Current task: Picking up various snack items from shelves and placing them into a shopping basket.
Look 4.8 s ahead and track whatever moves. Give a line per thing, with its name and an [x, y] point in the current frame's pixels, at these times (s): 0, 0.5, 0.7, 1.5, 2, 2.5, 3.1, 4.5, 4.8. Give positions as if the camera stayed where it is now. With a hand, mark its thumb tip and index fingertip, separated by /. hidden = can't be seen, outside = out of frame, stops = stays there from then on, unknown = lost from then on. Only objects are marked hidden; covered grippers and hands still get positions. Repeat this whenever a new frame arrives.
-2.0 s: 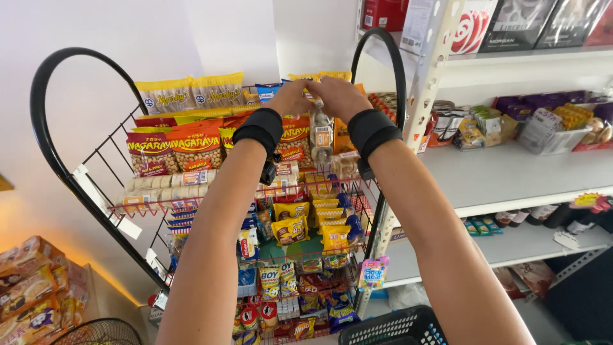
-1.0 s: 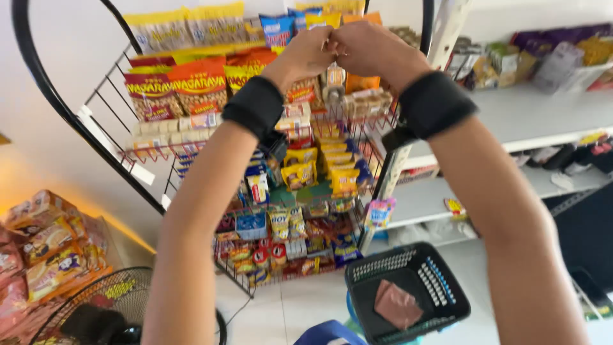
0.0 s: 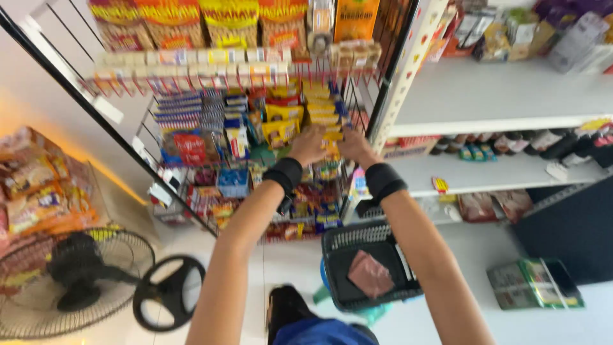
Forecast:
bunch of small yellow snack packets: [323, 115] [323, 115] [328, 123] [327, 134] [357, 165] [366, 236] [353, 250] [341, 257] [341, 257]
bunch of blue-edged snack packets: hidden hidden hidden [347, 126] [381, 171] [379, 245] [365, 261] stops
bunch of small yellow snack packets: [319, 99] [319, 99] [319, 99] [319, 99] [319, 99] [319, 99] [319, 99] [319, 99] [320, 126]
left hand: [326, 147]/[323, 127] [333, 145]/[331, 122] [337, 144]/[333, 120] [330, 140]/[321, 118] [349, 177]/[342, 155] [366, 241]/[356, 228] [347, 247]/[345, 238] [329, 132]/[329, 103] [323, 151]/[332, 116]
right hand: [338, 141]/[340, 134] [338, 136]/[345, 120] [346, 132]/[352, 123] [341, 142]/[348, 112] [374, 186]/[392, 158] [375, 254]/[384, 246] [363, 261]/[366, 252] [335, 120]/[339, 106] [336, 119]/[338, 107]

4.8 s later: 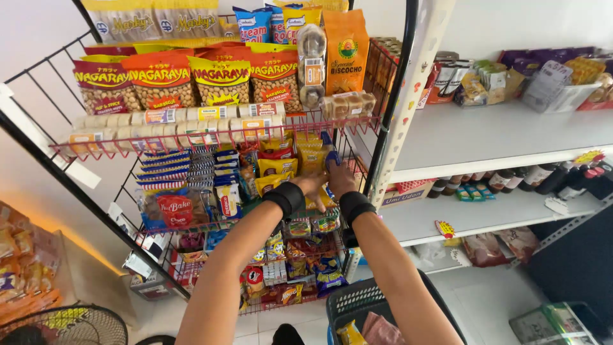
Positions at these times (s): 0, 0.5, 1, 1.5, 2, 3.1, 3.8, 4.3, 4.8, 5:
bunch of small yellow snack packets: [318, 187] [321, 195] [324, 195] [331, 193] [372, 238] [347, 287] stops
bunch of blue-edged snack packets: [332, 159] [332, 155] [335, 158] [337, 153] [366, 201] [336, 270] hidden hidden hidden hidden
small yellow snack packets: [311, 161] [311, 161] [311, 161] [311, 161] [311, 161] [311, 161] [311, 161] [301, 171] stops
left hand: [322, 212]/[328, 175] [320, 202]/[333, 167] [324, 188]/[336, 173] [330, 177]/[343, 161] [361, 230]/[382, 212] [333, 259]/[334, 251] [305, 145]/[304, 142] [303, 130]/[301, 131] [307, 139]/[305, 133] [308, 141]/[314, 131]
right hand: [333, 178]/[334, 165] [333, 171]/[334, 167] [333, 175]/[336, 169] [337, 171]/[342, 163] [376, 219]/[379, 213] [350, 272]/[348, 267] [305, 170]/[307, 149] [305, 176]/[297, 153] [304, 176]/[296, 157] [306, 177]/[298, 161]

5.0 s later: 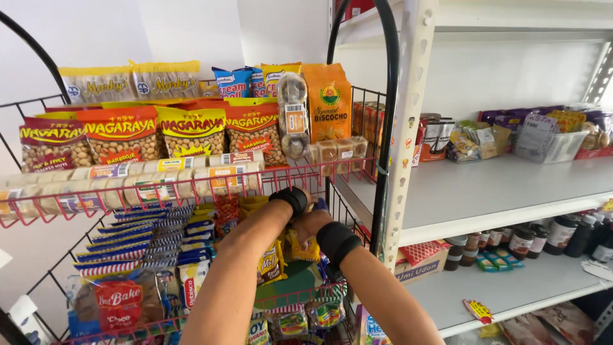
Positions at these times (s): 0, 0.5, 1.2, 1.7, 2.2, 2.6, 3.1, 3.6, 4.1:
bunch of small yellow snack packets: hidden [305, 207] [366, 265] outside outside hidden hidden hidden hidden
small yellow snack packets: [304, 245] [315, 247] outside outside outside stops
left hand: [308, 210]/[314, 199] [302, 224]/[307, 211] [342, 301]/[335, 279] outside [337, 256]/[334, 249] [330, 232]/[324, 228] [313, 228]/[311, 221] [318, 233]/[317, 220] [319, 227]/[315, 222]
right hand: [307, 252]/[298, 232] [312, 248]/[297, 227] outside outside [352, 258]/[346, 248] [326, 227]/[328, 221] [316, 218]/[322, 217] [317, 228]/[326, 217] [324, 225]/[331, 219]

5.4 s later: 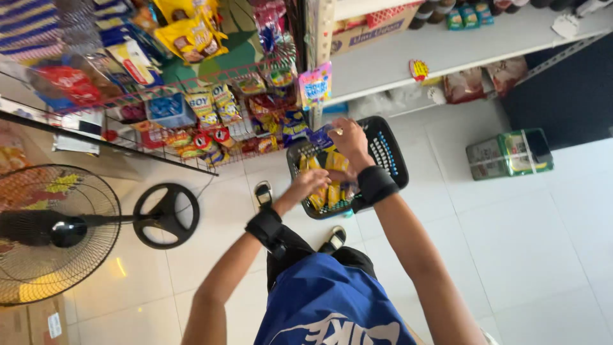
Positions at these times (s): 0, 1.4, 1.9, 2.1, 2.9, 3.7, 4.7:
blue-edged clear snack packets: [323, 137] [302, 121] [313, 110] [313, 110] [313, 110] hidden hidden
left hand: [323, 176]/[328, 171] [275, 166]/[278, 168] [261, 169]/[261, 173] [259, 174]/[258, 178] [257, 199]/[256, 200] [225, 244]/[226, 244] [203, 59]/[205, 46]
right hand: [328, 131]/[334, 123] [329, 157]/[328, 160] [333, 159]/[333, 160] [335, 156]/[334, 159] [331, 151]/[332, 152] [325, 185]/[326, 184] [230, 5]/outside

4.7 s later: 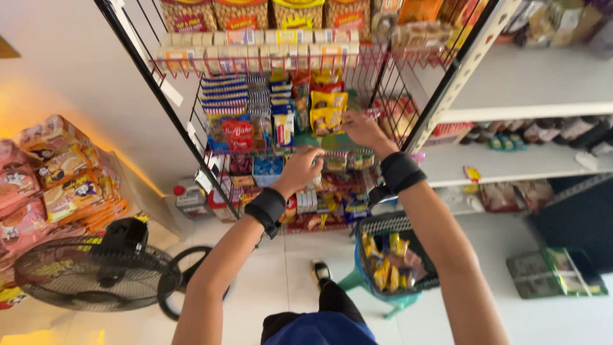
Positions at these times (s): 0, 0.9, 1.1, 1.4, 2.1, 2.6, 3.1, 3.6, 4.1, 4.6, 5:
yellow candy bags: [327, 121] [325, 121] [325, 120] [324, 118] [325, 195] [366, 256] [394, 247] [381, 241] [381, 241] hidden hidden
yellow candy bags: [329, 101] [319, 98] [320, 102] [322, 100] [369, 195] [403, 256] [407, 239] [394, 226] [394, 226] hidden hidden
bunch of yellow candy bags: [327, 76] [327, 76] [327, 76] [327, 76] [327, 76] [327, 76] [327, 76] [327, 76] [327, 76] [327, 76] [322, 49]
left hand: [322, 161]/[322, 152] [323, 123]/[323, 105] [324, 124]/[321, 109] [322, 120]/[322, 110] [327, 201]/[318, 199] [363, 263]/[354, 257] [387, 257]/[382, 254] [336, 256]/[334, 252] [327, 201]/[329, 189] [346, 95]/[342, 79] [339, 70]/[334, 58]
right hand: [342, 127]/[344, 115] [323, 105]/[326, 90] [326, 106]/[329, 95] [328, 106]/[328, 95] [374, 201]/[379, 200] [400, 268]/[403, 268] [400, 261]/[400, 258] [389, 262]/[387, 260] [374, 177]/[373, 174] [348, 70]/[351, 63] [334, 51]/[338, 38]

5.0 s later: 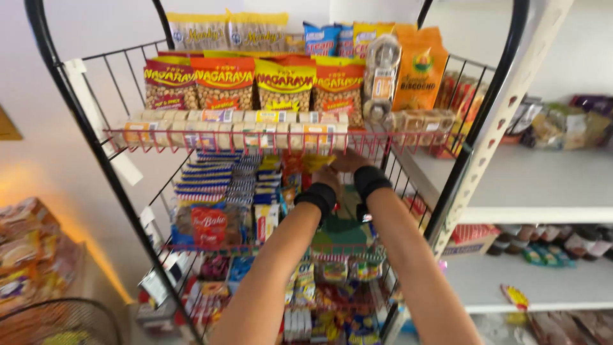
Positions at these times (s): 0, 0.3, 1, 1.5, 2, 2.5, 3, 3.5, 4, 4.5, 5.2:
red and yellow candy bags: [326, 195] [329, 193] [329, 202] [338, 204] [323, 323] outside outside outside stops
bunch of yellow candy bags: [319, 163] [321, 157] [345, 179] [363, 210] [372, 306] outside outside outside stops
left hand: [337, 184]/[333, 172] [336, 180]/[334, 173] [328, 199]/[338, 179] [341, 203]/[345, 186] [323, 326]/[328, 311] outside outside outside outside outside [293, 202]/[297, 186]
right hand: [330, 165]/[335, 154] [333, 165]/[331, 151] [353, 164]/[358, 164] [359, 193]/[362, 191] [394, 312]/[398, 313] outside outside outside outside [340, 314]/[335, 311] [305, 190]/[306, 179]

